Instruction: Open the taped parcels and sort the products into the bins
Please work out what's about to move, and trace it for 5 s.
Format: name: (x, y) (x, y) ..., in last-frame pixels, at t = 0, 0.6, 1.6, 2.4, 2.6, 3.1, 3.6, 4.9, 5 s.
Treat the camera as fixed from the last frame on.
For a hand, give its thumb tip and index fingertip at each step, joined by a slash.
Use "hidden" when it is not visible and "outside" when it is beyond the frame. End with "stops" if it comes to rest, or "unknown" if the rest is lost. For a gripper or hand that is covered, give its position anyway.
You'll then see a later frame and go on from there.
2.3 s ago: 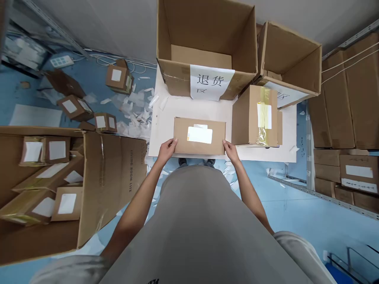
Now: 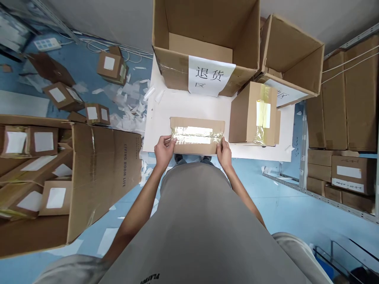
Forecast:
long taped cardboard parcel: (197, 136) (174, 132) (195, 148) (190, 131) stops
tall taped cardboard parcel with white label: (256, 114) (256, 114) (256, 114) (256, 114) (256, 114) (254, 114) (260, 105) stops
small taped cardboard parcel: (278, 127) (278, 127) (278, 127) (278, 127) (278, 127) (269, 125) (272, 117) (282, 118) (282, 118)
red and black utility knife: hidden hidden hidden hidden hidden hidden (270, 139) (254, 155) (251, 154)
left hand: (176, 139)/(172, 138) (145, 137)/(144, 134) (178, 157)/(169, 154) (183, 130)/(176, 119) (219, 131)/(212, 120) (254, 127)/(241, 122) (258, 118)/(246, 116) (216, 123)/(208, 117) (192, 123)/(185, 117)
right hand: (219, 143)/(221, 136) (159, 151)/(163, 132) (219, 154)/(221, 155) (237, 135)/(236, 132) (275, 136)/(278, 133) (273, 130)/(269, 127) (278, 126)/(271, 124) (248, 153)/(249, 156) (243, 153)/(243, 156)

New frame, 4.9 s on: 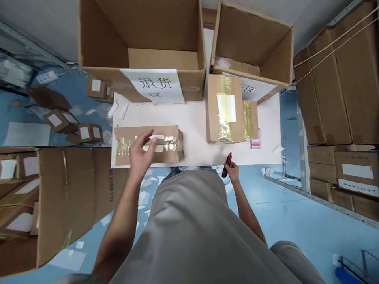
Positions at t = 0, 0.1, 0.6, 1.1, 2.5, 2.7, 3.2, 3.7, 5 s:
long taped cardboard parcel: (150, 145) (150, 145) (153, 145) (154, 146) (153, 144) (154, 144) (156, 145) (155, 146) (172, 142)
red and black utility knife: (227, 164) (217, 165) (105, 169) (84, 172) (103, 148) (104, 149) (167, 147) (185, 148) (174, 131)
left hand: (155, 138)/(153, 131) (131, 141)/(129, 135) (122, 156)/(124, 147) (126, 156)/(125, 146) (125, 152)/(129, 143) (125, 152)/(130, 143) (127, 150)/(128, 143) (135, 142)/(125, 142) (155, 142)/(153, 143)
right hand: (223, 161)/(227, 164) (213, 163)/(217, 165) (135, 172)/(143, 165) (113, 170)/(133, 172) (130, 149)/(136, 148) (131, 149)/(137, 147) (183, 147)/(189, 145) (193, 150)/(195, 148) (183, 138)/(185, 133)

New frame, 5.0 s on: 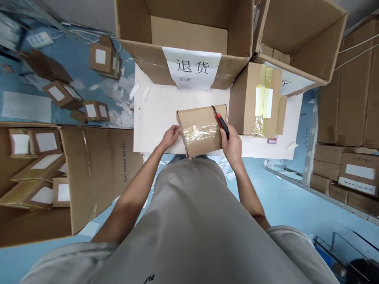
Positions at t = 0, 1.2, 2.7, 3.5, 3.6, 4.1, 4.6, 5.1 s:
red and black utility knife: (221, 122) (186, 138) (183, 140) (189, 159) (207, 144) (236, 136) (231, 136) (232, 139)
left hand: (180, 128)/(178, 129) (184, 115)/(183, 108) (184, 116)/(184, 111) (188, 118)/(184, 112) (189, 117)/(184, 107) (225, 134)/(227, 120) (226, 134)/(228, 121) (223, 133)/(227, 120)
right hand: (222, 129)/(219, 123) (187, 147)/(188, 133) (187, 154)/(187, 138) (201, 171)/(192, 154) (214, 157)/(211, 139) (236, 144)/(236, 133) (232, 149)/(233, 133) (234, 151)/(234, 135)

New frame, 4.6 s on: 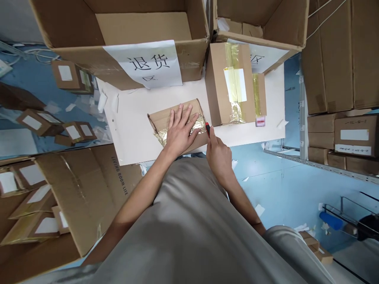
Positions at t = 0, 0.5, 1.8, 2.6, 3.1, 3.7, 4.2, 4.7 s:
long taped cardboard parcel: (179, 129) (179, 127) (187, 131) (177, 133) (153, 137) (161, 133) stops
red and black utility knife: (208, 130) (209, 133) (214, 142) (217, 155) (196, 130) (194, 124) (148, 144) (143, 141)
left hand: (202, 129)/(201, 114) (199, 128)/(201, 114) (202, 132)/(206, 115) (191, 134)/(193, 118) (124, 153)/(128, 139) (137, 141)/(135, 132) stops
right hand: (211, 144)/(210, 126) (214, 145)/(212, 128) (220, 154)/(218, 140) (218, 163)/(218, 150) (195, 128)/(192, 132) (192, 129)/(195, 127) (153, 148)/(153, 140) (154, 143)/(150, 139)

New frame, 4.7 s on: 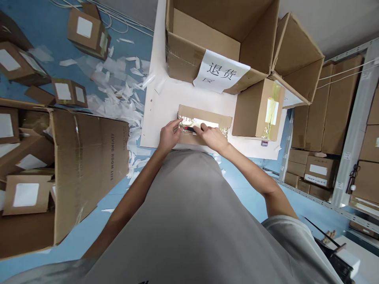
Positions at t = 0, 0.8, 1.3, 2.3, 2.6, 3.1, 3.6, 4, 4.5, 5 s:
long taped cardboard parcel: (204, 126) (204, 129) (200, 127) (223, 124) (224, 121) (225, 118) (225, 117) (227, 115) (221, 120) (219, 123)
red and black utility knife: (192, 129) (233, 138) (224, 137) (237, 123) (240, 120) (219, 135) (217, 136) (229, 129) (244, 118) (242, 122)
left hand: (182, 129)/(183, 119) (183, 125)/(182, 119) (180, 126)/(178, 118) (204, 125)/(200, 116) (209, 114)/(207, 105) (209, 113)/(207, 104) (210, 111)/(210, 104) (209, 108)/(203, 97) (210, 144)/(208, 133) (213, 148)/(207, 133)
right hand: (204, 133)/(196, 129) (242, 140)/(236, 138) (226, 140)/(224, 138) (241, 131)/(240, 121) (244, 128)/(243, 119) (220, 140)/(218, 125) (221, 144)/(218, 132) (229, 136)/(232, 122) (245, 124)/(245, 119) (243, 130)/(245, 124)

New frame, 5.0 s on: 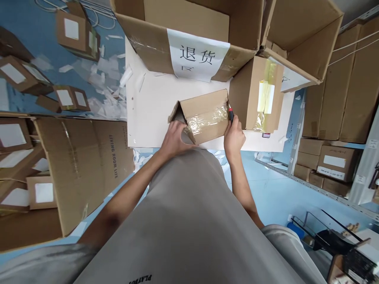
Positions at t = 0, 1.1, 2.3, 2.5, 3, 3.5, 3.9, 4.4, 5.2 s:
long taped cardboard parcel: (203, 118) (209, 109) (206, 114) (205, 114) (207, 116) (206, 124) (208, 120) (210, 112) (176, 103)
red and black utility knife: (230, 114) (241, 131) (237, 125) (236, 121) (252, 133) (233, 137) (223, 139) (212, 141) (212, 141)
left hand: (198, 146)/(189, 130) (229, 119)/(234, 110) (225, 125)/(229, 111) (220, 123)/(225, 112) (209, 124)/(202, 105) (179, 124)/(172, 122) (165, 121)/(169, 125) (175, 116)/(176, 124) (136, 109)/(137, 110)
right hand: (231, 123)/(234, 116) (235, 135)/(236, 127) (236, 134)/(236, 123) (235, 132)/(233, 122) (245, 140)/(246, 129) (225, 141)/(222, 141) (222, 135)/(221, 133) (224, 110)/(230, 106) (209, 109)/(210, 107)

